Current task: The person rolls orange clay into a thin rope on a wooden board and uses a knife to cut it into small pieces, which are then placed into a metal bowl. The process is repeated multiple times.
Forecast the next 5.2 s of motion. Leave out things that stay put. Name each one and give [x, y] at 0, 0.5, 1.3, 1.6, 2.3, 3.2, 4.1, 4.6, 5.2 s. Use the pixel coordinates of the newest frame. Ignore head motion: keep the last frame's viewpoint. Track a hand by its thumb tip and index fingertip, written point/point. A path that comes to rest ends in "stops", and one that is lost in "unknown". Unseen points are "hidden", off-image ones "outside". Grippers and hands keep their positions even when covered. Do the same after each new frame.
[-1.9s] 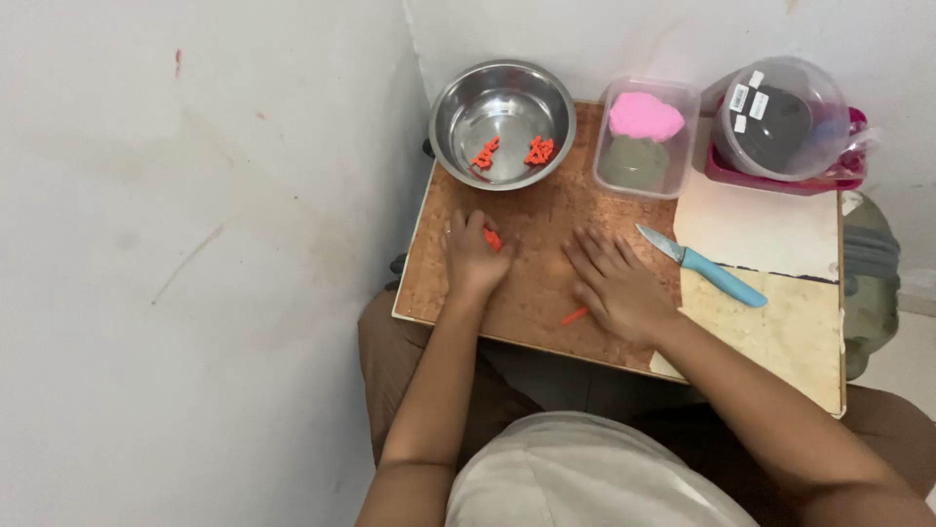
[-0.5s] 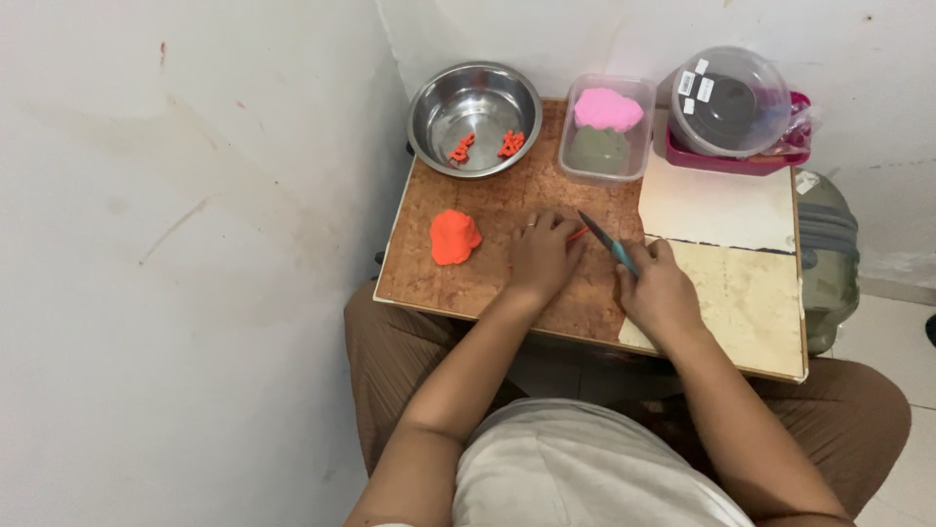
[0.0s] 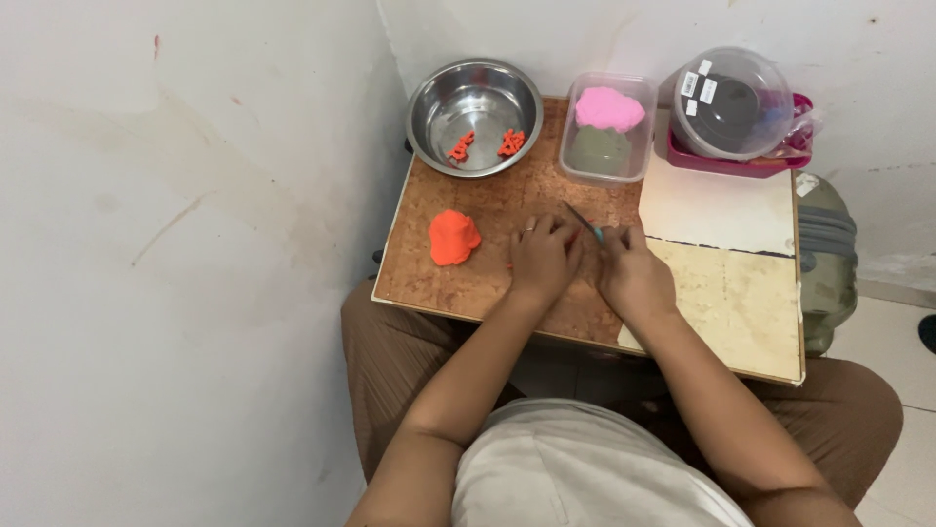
knife with light blue handle: [603, 239] [614, 261] [591, 241] [597, 246] [605, 255] [587, 250] [587, 243] [580, 242] [586, 249]
left hand: [579, 241]/[575, 231] [577, 238]/[573, 233] [564, 233]/[560, 226] [558, 234]/[554, 228] [562, 234]/[561, 228] [556, 240]/[556, 229] [550, 246]/[550, 233] stops
right hand: [600, 256]/[604, 234] [617, 279]/[615, 251] [588, 264]/[591, 232] [600, 266]/[599, 236] [606, 272]/[605, 245] [590, 268]/[588, 242] [588, 263]/[588, 232] [585, 260]/[583, 236] [593, 266]/[588, 240]

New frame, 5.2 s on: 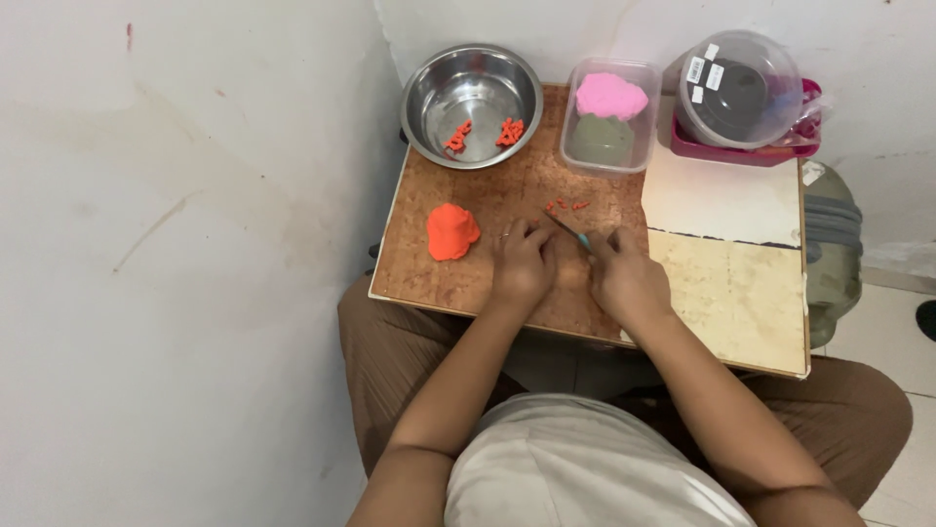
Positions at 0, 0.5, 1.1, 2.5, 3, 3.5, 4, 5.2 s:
knife with light blue handle: [586, 243] [599, 256] [603, 261] [601, 254] [606, 260] [601, 252] [595, 241] [596, 252]
right hand: [593, 261]/[588, 234] [602, 276]/[600, 247] [608, 279]/[606, 251] [603, 272]/[602, 243] [612, 281]/[609, 251] [606, 274]/[605, 245] [599, 264]/[599, 236] [599, 273]/[600, 247]

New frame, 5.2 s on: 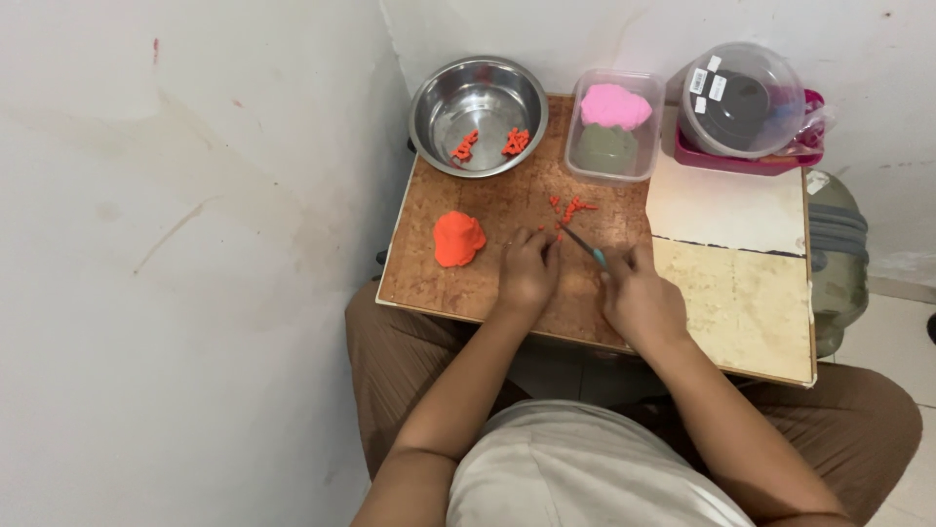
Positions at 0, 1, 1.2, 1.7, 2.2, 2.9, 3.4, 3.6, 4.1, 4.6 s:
knife with light blue handle: [601, 259] [618, 235] [589, 233] [569, 220] [570, 195] [603, 239] [584, 247] [581, 252] [572, 242] [600, 268]
lump of orange clay: [458, 239] [458, 239] [458, 239] [458, 239] [458, 239] [534, 226] [546, 227] [545, 226] [537, 223] [527, 230]
bunch of small orange clay pieces: [572, 208] [572, 208] [547, 211] [530, 179] [481, 164] stops
left hand: [556, 242]/[552, 241] [551, 247]/[527, 209] [557, 235]/[535, 191] [538, 186]/[523, 161] [460, 151]/[454, 144] [557, 234]/[538, 199] [555, 236]/[541, 207] [560, 238]/[539, 205] [559, 236]/[539, 208] [552, 239]/[536, 219]
right hand: [603, 279]/[605, 253] [616, 244]/[622, 225] [587, 247]/[592, 228] [570, 231]/[575, 211] [570, 209]/[576, 186] [599, 249]/[604, 233] [583, 265]/[589, 240] [581, 271]/[588, 250] [573, 254]/[579, 244] [600, 279]/[604, 271]

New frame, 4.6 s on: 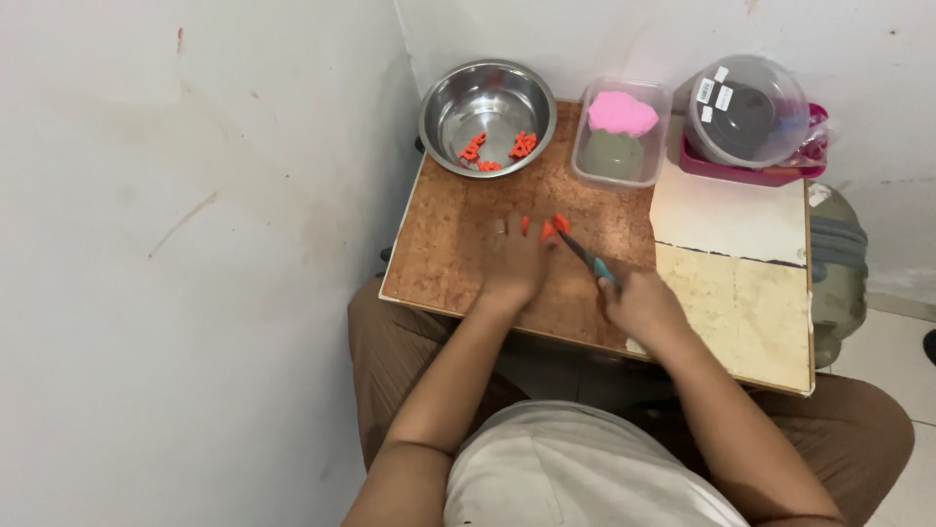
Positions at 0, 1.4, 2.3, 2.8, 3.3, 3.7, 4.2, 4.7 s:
knife with light blue handle: [603, 271] [657, 222] stops
lump of orange clay: [532, 230] [469, 231] [468, 230] [459, 239] stops
thin orange clay rope: [562, 224] [576, 254] hidden hidden [619, 273] [598, 250] [566, 266] [573, 297]
left hand: [557, 240]/[541, 219] [501, 216]/[487, 212] [502, 213]/[486, 210] [493, 210]/[484, 209] stops
right hand: [603, 282]/[607, 273] [591, 254]/[579, 243] [521, 225]/[539, 172] [557, 304]/[561, 242] [550, 297]/[546, 246] [515, 226]/[525, 181] [525, 214]/[525, 174] [555, 270]/[549, 222]

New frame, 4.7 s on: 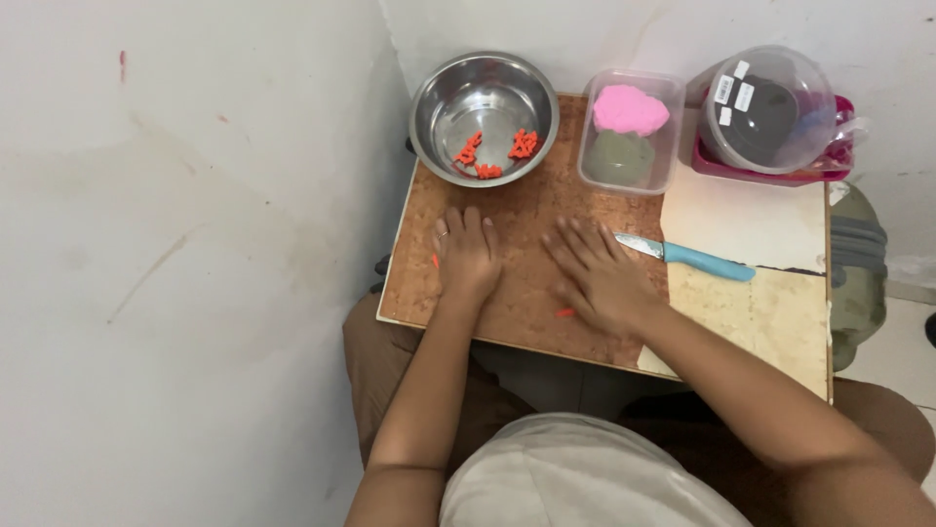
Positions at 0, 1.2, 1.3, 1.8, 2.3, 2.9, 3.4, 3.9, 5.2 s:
knife with light blue handle: [682, 255] [682, 255] [682, 255] [682, 255] [682, 255] [682, 255] [774, 312] [753, 316] [650, 313]
thin orange clay rope: [576, 310] [579, 274] [579, 274] [630, 310] [592, 272] [587, 267] [587, 267] [560, 257] [557, 253]
left hand: [489, 222]/[480, 219] [489, 220]/[478, 216] [487, 219]/[477, 215] [489, 220]/[480, 215] [486, 216]/[479, 215] [488, 216]/[479, 215] [537, 240]/[521, 213] [546, 266]/[537, 263] [577, 247]/[569, 242]
right hand: [557, 284]/[550, 234] [543, 219]/[536, 185] [535, 215]/[534, 187] [548, 327]/[545, 272] [520, 236]/[524, 193] [523, 200]/[529, 185] [692, 267]/[684, 239] [698, 270]/[707, 258] [621, 282]/[623, 249]

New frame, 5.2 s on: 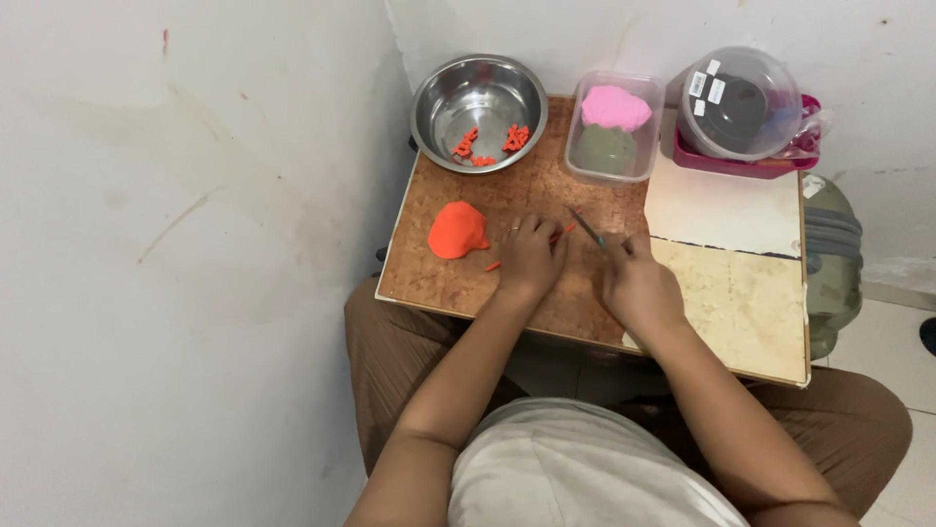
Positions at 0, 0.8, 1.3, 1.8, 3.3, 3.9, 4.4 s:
thin orange clay rope: [547, 242] [532, 246] [529, 246] [524, 247] hidden hidden hidden
right hand: [606, 266]/[608, 236] [599, 275]/[597, 247] [600, 273]/[598, 249] [592, 255]/[591, 230] [598, 274]/[596, 251] [597, 273]/[593, 248] [591, 257]/[590, 232]

